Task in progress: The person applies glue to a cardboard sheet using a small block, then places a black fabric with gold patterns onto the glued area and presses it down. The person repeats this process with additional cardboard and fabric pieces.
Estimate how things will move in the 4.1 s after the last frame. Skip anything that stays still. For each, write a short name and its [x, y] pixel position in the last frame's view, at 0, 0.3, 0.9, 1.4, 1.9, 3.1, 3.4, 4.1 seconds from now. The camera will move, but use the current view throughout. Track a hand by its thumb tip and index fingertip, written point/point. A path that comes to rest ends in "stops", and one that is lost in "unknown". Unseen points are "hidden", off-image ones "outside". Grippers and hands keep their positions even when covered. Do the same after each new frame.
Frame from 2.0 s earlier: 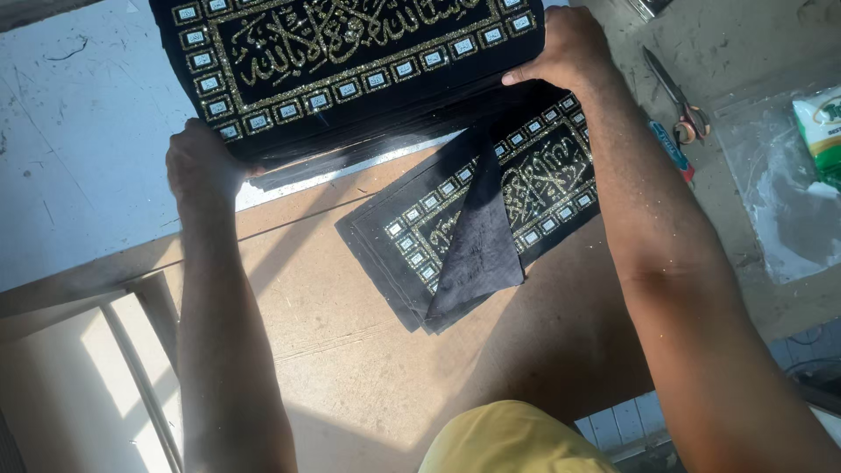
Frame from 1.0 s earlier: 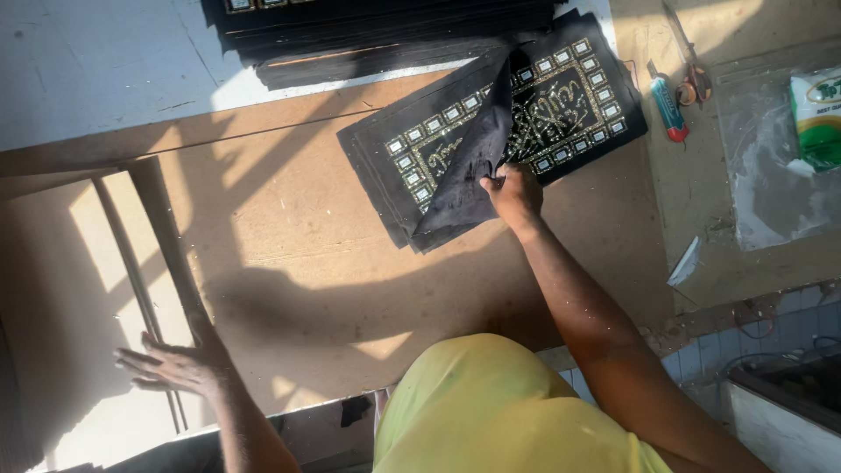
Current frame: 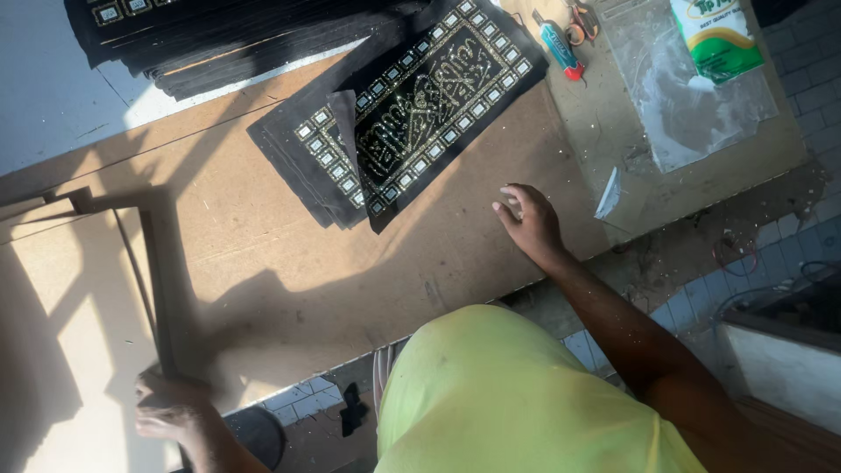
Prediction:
black fabric with gold calligraphy: [431, 105] [431, 105] [417, 113] [406, 85] stops
brown rectangular cardboard sheet: [72, 344] [73, 337] [174, 385] [384, 279] [437, 233] [492, 223] stops
small square glue spreader card: [620, 201] [620, 201] [620, 201] [620, 201] [620, 201] outside [830, 14] [776, 41]
left hand: [168, 362]/[169, 378] [128, 376]/[127, 376] outside [321, 358]/[340, 345] [438, 318]/[437, 306] [576, 131]/[551, 102] [765, 28]/[722, 23] [737, 37]/[677, 46]
right hand: [493, 203]/[503, 185] [428, 194]/[434, 155] [330, 207]/[318, 158] [534, 114]/[528, 113] [592, 205]/[639, 199] [740, 93]/[742, 81] [715, 56]/[710, 50] [695, 91]/[689, 86]

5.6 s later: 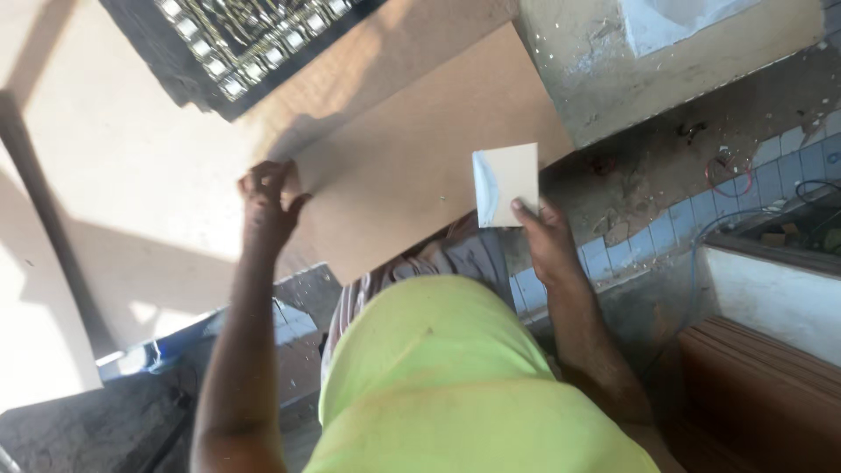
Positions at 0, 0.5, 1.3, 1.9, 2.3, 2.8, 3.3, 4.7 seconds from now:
brown rectangular cardboard sheet: [423, 151] [424, 145] [422, 144] [377, 143] [320, 114] [325, 116] [319, 116] [382, 142]
small square glue spreader card: [506, 185] [387, 263] [341, 273] [430, 217] [465, 181] [391, 261] [357, 242] [515, 136]
left hand: [312, 200]/[294, 163] [317, 183]/[296, 147] [325, 177]/[301, 142] [293, 183]/[305, 203] [346, 218]/[338, 237] [321, 194]/[292, 145] [324, 197]/[297, 149] [287, 222]/[258, 187]
right hand: [517, 199]/[509, 189] [392, 278]/[385, 257] [361, 282]/[356, 275] [443, 232]/[438, 219] [468, 199]/[465, 195] [395, 279]/[392, 259] [381, 254]/[368, 247] [528, 150]/[523, 142]

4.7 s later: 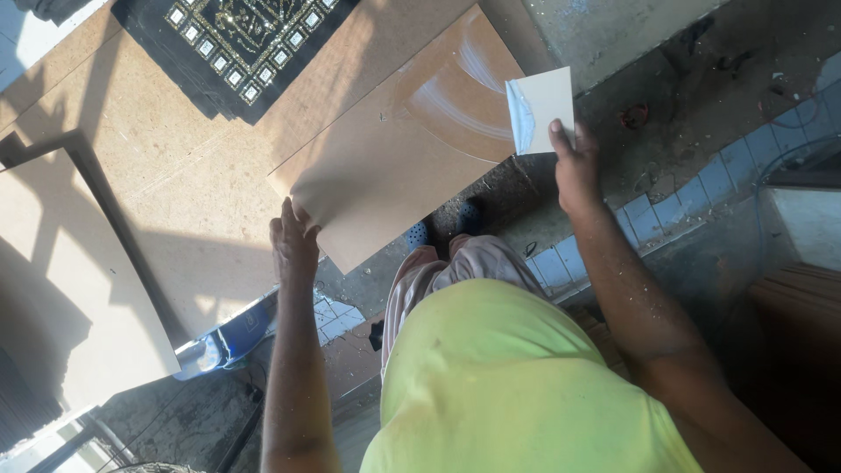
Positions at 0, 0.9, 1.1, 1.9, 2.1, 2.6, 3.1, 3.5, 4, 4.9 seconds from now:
brown rectangular cardboard sheet: [401, 138] [413, 134] [411, 141] [421, 136] [423, 135] [430, 132] [424, 131] [411, 132] [322, 124] [350, 120]
small square glue spreader card: [540, 112] [421, 171] [347, 262] [472, 82] [341, 234] [335, 229] [353, 257] [394, 242] [439, 193] [361, 237]
left hand: [317, 229]/[286, 198] [326, 224]/[285, 165] [326, 225]/[281, 164] [306, 210]/[296, 171] [306, 209]/[294, 169] [305, 207]/[297, 169] [301, 200]/[290, 161] [312, 194]/[296, 177] [334, 240]/[334, 254] [334, 217]/[321, 183]
right hand: [556, 124]/[550, 117] [437, 204]/[422, 184] [375, 273]/[360, 259] [473, 116]/[472, 110] [367, 250]/[352, 238] [360, 242]/[344, 233] [376, 272]/[369, 260] [408, 251]/[404, 242] [444, 208]/[443, 200] [381, 261]/[370, 249]

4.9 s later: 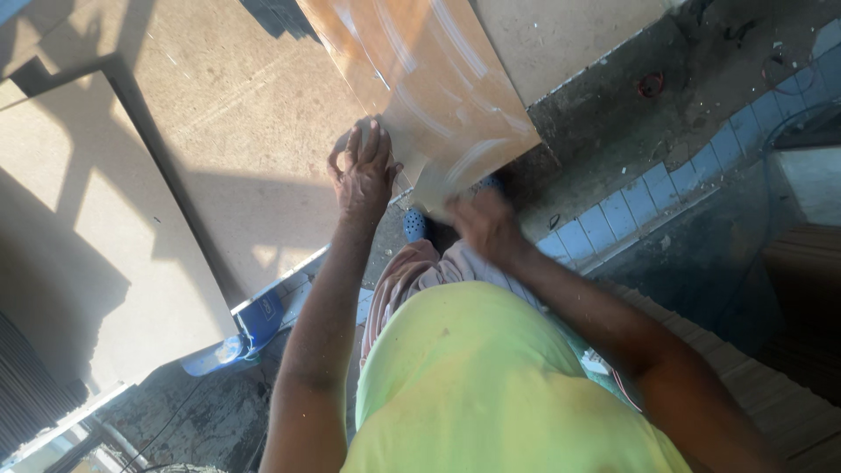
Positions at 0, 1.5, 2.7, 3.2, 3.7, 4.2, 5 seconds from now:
black fabric with gold calligraphy: [315, 21] [315, 21] [315, 21] [315, 21] outside outside [375, 81]
brown rectangular cardboard sheet: [414, 66] [462, 105] [474, 117] [456, 165] [467, 170] stops
small square glue spreader card: [436, 191] [544, 139] [643, 94] [713, 43] [731, 39] stops
left hand: [397, 171]/[385, 134] [394, 225]/[333, 206] [387, 231]/[331, 219] [328, 191]/[294, 192] [317, 95]/[307, 104] [349, 88]/[325, 77] [321, 219]/[300, 186]
right hand: [458, 216]/[449, 202] [526, 181]/[527, 177] [612, 95]/[619, 80] [707, 44]/[696, 42] [690, 185]/[736, 175] [685, 175]/[713, 157] outside

